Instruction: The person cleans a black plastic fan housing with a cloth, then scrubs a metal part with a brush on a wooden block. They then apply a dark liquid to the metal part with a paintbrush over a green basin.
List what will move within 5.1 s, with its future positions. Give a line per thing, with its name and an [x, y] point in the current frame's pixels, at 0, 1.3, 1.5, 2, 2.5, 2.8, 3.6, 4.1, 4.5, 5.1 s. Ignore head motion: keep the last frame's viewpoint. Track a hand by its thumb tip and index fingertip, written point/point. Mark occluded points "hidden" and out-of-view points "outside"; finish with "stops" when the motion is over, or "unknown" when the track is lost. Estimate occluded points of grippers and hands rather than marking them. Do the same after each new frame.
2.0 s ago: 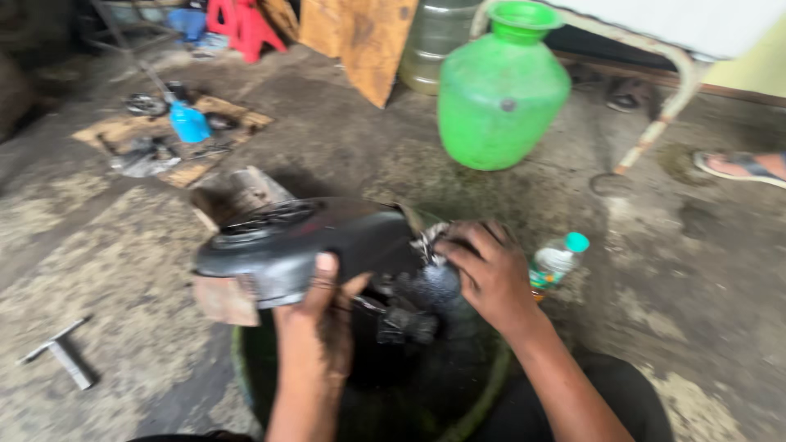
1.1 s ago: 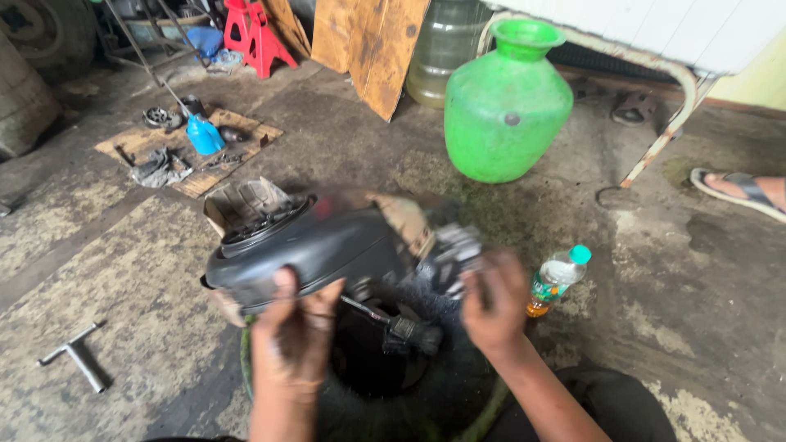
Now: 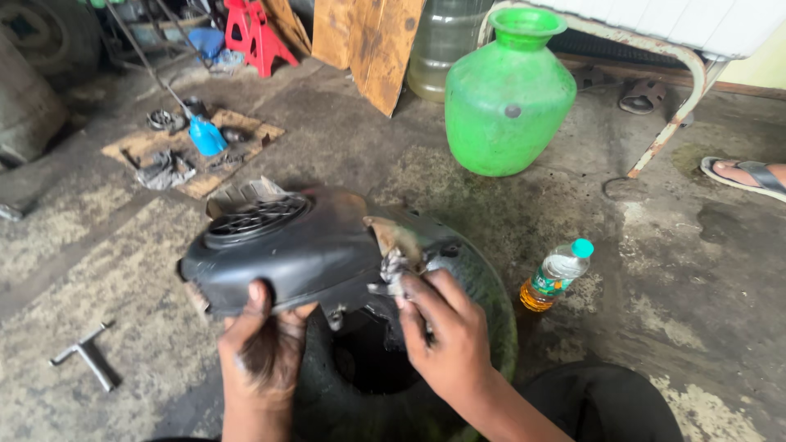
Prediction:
black plastic fan housing: [301, 254] [343, 232] [343, 235] [316, 281] [308, 283] [283, 268] [296, 270] [360, 270] [408, 250] [408, 298]
dirty striped cloth: [395, 275] [453, 251] [474, 233] [354, 297] [348, 307] [407, 265] [414, 256] [499, 255] [556, 215] [526, 215]
left hand: [258, 285]/[257, 248] [335, 330]/[335, 280] [363, 329]/[352, 279] [384, 327]/[370, 284] [395, 341]/[393, 312] [360, 313]/[349, 280] [336, 319]/[320, 270] [313, 403]/[335, 364] [238, 302]/[304, 270] [257, 283]/[301, 310]
right hand: [404, 300]/[402, 280] [455, 276]/[460, 252] [469, 256]/[476, 231] [397, 314]/[368, 303] [395, 318]/[365, 311] [418, 283]/[408, 265] [438, 267]/[427, 260] [502, 246]/[491, 231] [549, 226]/[551, 219] [527, 223]/[525, 217]

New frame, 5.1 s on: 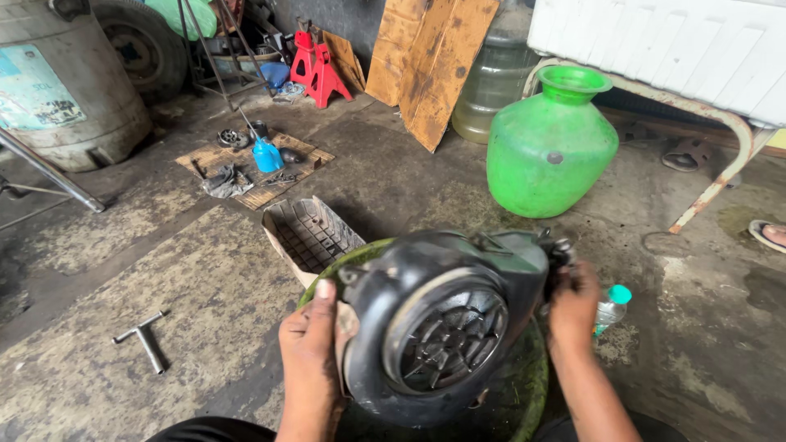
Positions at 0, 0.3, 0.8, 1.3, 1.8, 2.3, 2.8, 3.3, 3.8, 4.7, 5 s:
black plastic fan housing: [442, 322] [426, 325] [428, 308] [424, 280] [398, 275] [401, 284] [405, 290] [411, 289] [407, 296] [394, 281] [409, 283]
dirty striped cloth: [560, 258] [501, 265] [500, 264] [428, 306] [454, 287] [463, 260] [450, 263] [437, 290] [454, 298] [416, 324] [415, 326]
left hand: [319, 287]/[351, 316] [339, 286]/[374, 312] [323, 295]/[362, 294] [311, 275]/[346, 296] [263, 279]/[307, 260] [289, 269]/[326, 288] [306, 280]/[343, 302] [319, 279]/[356, 301] [327, 289]/[368, 302] [303, 287]/[342, 299] [310, 285]/[351, 300]
right hand: [560, 266]/[559, 260] [502, 286]/[508, 271] [494, 277]/[499, 255] [436, 333]/[433, 315] [463, 316]/[451, 292] [474, 295]/[461, 270] [443, 293]/[447, 262] [427, 326]/[417, 298] [446, 303]/[449, 293] [422, 344]/[422, 314] [421, 335]/[425, 332]

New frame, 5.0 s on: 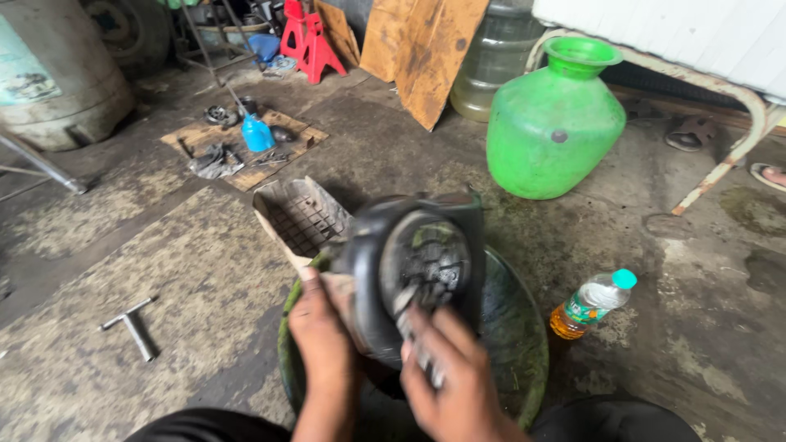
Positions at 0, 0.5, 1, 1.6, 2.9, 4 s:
black plastic fan housing: [411, 270] [390, 271] [351, 242] [126, 284] [194, 308] [194, 308]
dirty striped cloth: [418, 317] [457, 281] [533, 262] [634, 240] [462, 308] [418, 333]
green basin: [415, 362] [415, 362] [415, 362] [415, 362] [415, 362] [415, 297]
left hand: [303, 271]/[347, 286] [279, 271]/[325, 283] [208, 276]/[255, 250] outside/[34, 285] [396, 286]/[410, 300] [336, 288]/[331, 305]
right hand: [424, 326]/[427, 323] [461, 292]/[463, 264] [555, 292]/[559, 262] [640, 262]/[656, 234] [457, 287]/[450, 292] unknown

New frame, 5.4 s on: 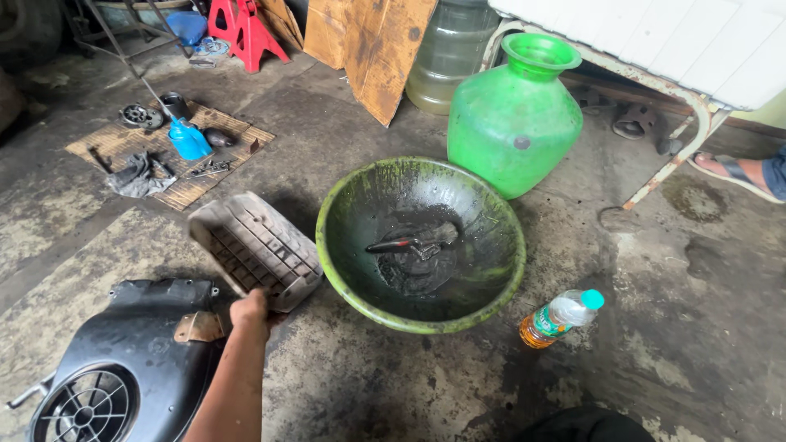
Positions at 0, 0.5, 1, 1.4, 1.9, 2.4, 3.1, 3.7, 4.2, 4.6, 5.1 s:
dusty ribbed plastic cover: [255, 249] [260, 237] [375, 362] [354, 394] [309, 405] [301, 394] [318, 381] [389, 389] [388, 387] [372, 389] [362, 384]
left hand: [262, 286]/[266, 291] [285, 288]/[291, 277] [199, 373]/[218, 306] outside/[278, 344] outside/[266, 370] [244, 429]/[232, 368] [266, 424]/[253, 362] [357, 432]/[339, 364] [363, 441]/[337, 361] outside outside

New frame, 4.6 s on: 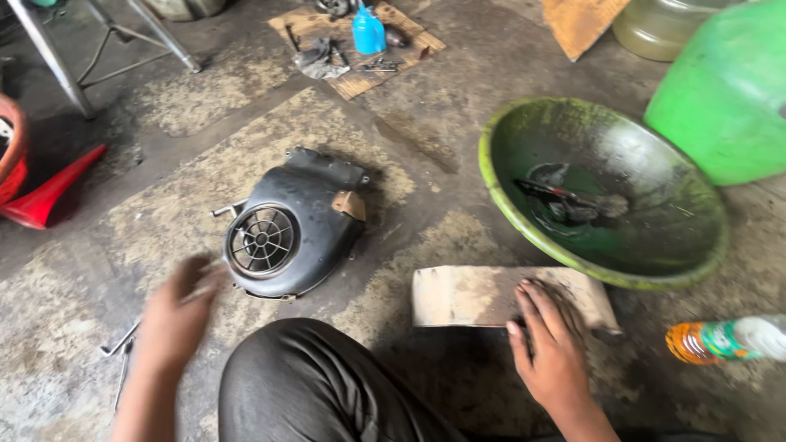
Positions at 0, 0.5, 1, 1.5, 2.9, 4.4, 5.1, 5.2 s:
dusty ribbed plastic cover: [510, 298] [501, 291] [502, 292] [520, 286] [538, 294] [536, 299] stops
thin metal scraping tool: [123, 378] [123, 356] [293, 242] [546, 302] [557, 347] [517, 336] [517, 335] [555, 312]
left hand: [216, 302]/[215, 274] [129, 379]/[114, 378] [255, 294]/[264, 267] [506, 311]/[518, 274] [486, 321]/[477, 266] [488, 325]/[480, 271] [480, 322]/[478, 271] [479, 324]/[476, 275]
right hand: [512, 321]/[520, 290] [510, 315]/[517, 283] [515, 309]/[523, 277] [542, 308]/[538, 291] [547, 368]/[548, 338] [535, 360]/[532, 333] [528, 353]/[521, 329] [551, 340]/[547, 316]

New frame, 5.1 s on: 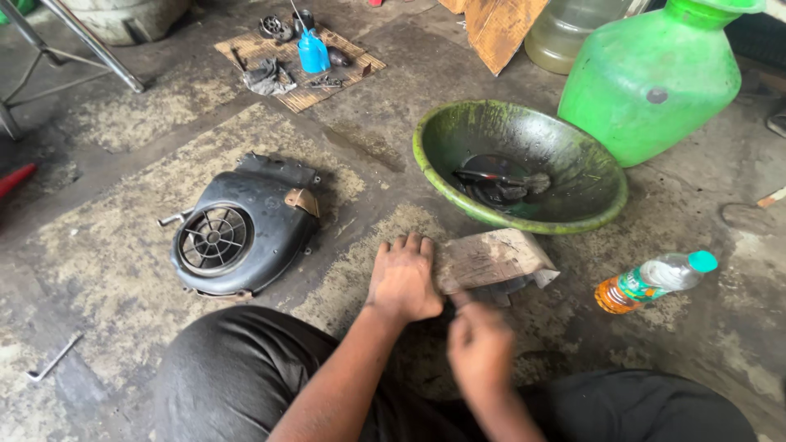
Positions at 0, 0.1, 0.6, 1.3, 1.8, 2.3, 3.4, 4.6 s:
thin metal scraping tool: [457, 290] [488, 267] [457, 287] [489, 266] [468, 281] [464, 286] [480, 266] [459, 309]
right hand: [472, 313]/[464, 293] [491, 300]/[485, 280] [465, 305]/[458, 282] [489, 298]/[486, 285] [476, 302]/[474, 293] [471, 303]/[467, 287] [477, 286]/[473, 282] [481, 335]/[477, 320]

